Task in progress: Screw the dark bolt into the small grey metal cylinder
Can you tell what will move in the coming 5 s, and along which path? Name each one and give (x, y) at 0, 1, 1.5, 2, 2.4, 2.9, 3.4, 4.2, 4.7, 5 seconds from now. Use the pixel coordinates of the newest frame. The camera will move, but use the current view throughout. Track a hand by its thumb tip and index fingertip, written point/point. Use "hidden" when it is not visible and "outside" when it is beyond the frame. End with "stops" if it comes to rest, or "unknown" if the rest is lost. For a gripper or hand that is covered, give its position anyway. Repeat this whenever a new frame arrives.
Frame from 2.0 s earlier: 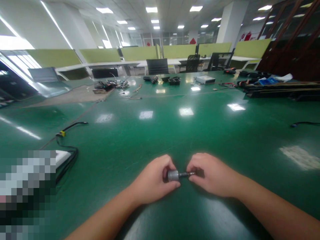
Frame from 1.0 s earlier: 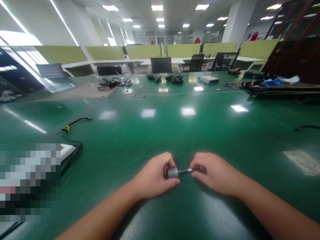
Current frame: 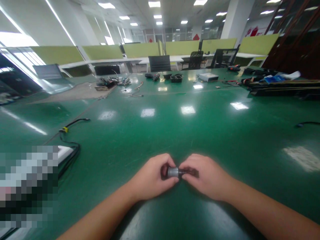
small dark threaded fastener: (182, 172) (182, 173) (183, 172) (186, 172) (188, 172) (190, 172) (193, 172) (199, 171) (182, 173) (182, 174)
right hand: (185, 176)/(181, 175) (185, 177)/(183, 176) (187, 176)/(184, 176) (189, 175)/(188, 176) (191, 176)/(191, 175) (193, 177)/(192, 176) (196, 176)/(195, 176) (202, 175)/(200, 175) (183, 177)/(183, 175) (185, 178)/(184, 176)

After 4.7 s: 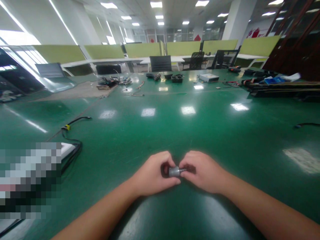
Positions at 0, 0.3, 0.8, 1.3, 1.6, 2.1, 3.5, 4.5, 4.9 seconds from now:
small dark threaded fastener: (182, 171) (181, 171) (182, 172) (184, 172) (185, 172) (187, 172) (200, 168) (185, 171) (184, 170)
right hand: (182, 174)/(182, 173) (184, 175)/(183, 173) (184, 176)/(184, 175) (186, 176)/(185, 175) (188, 176)/(187, 175) (190, 176)/(189, 176) (204, 171)/(202, 171) (188, 176)/(187, 175) (187, 175)/(184, 171)

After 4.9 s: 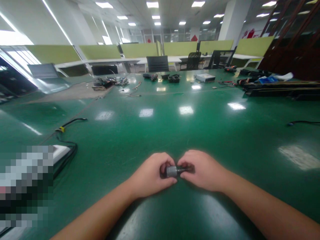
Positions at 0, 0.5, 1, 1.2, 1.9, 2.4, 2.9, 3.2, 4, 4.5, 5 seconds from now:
small dark threaded fastener: (181, 170) (179, 170) (180, 171) (180, 171) (184, 171) (188, 170) (197, 170) (194, 170) (179, 169) stops
right hand: (183, 175)/(181, 171) (182, 176)/(180, 173) (182, 175)/(181, 174) (182, 175)/(181, 174) (187, 175)/(186, 174) (192, 175)/(190, 174) (202, 174)/(200, 173) (195, 174)/(193, 173) (182, 172)/(179, 172) stops

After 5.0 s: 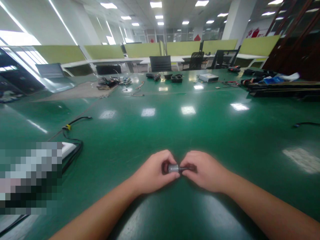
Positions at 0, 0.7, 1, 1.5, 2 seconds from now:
small dark threaded fastener: (182, 169) (185, 169) (186, 168) (189, 168) (192, 168)

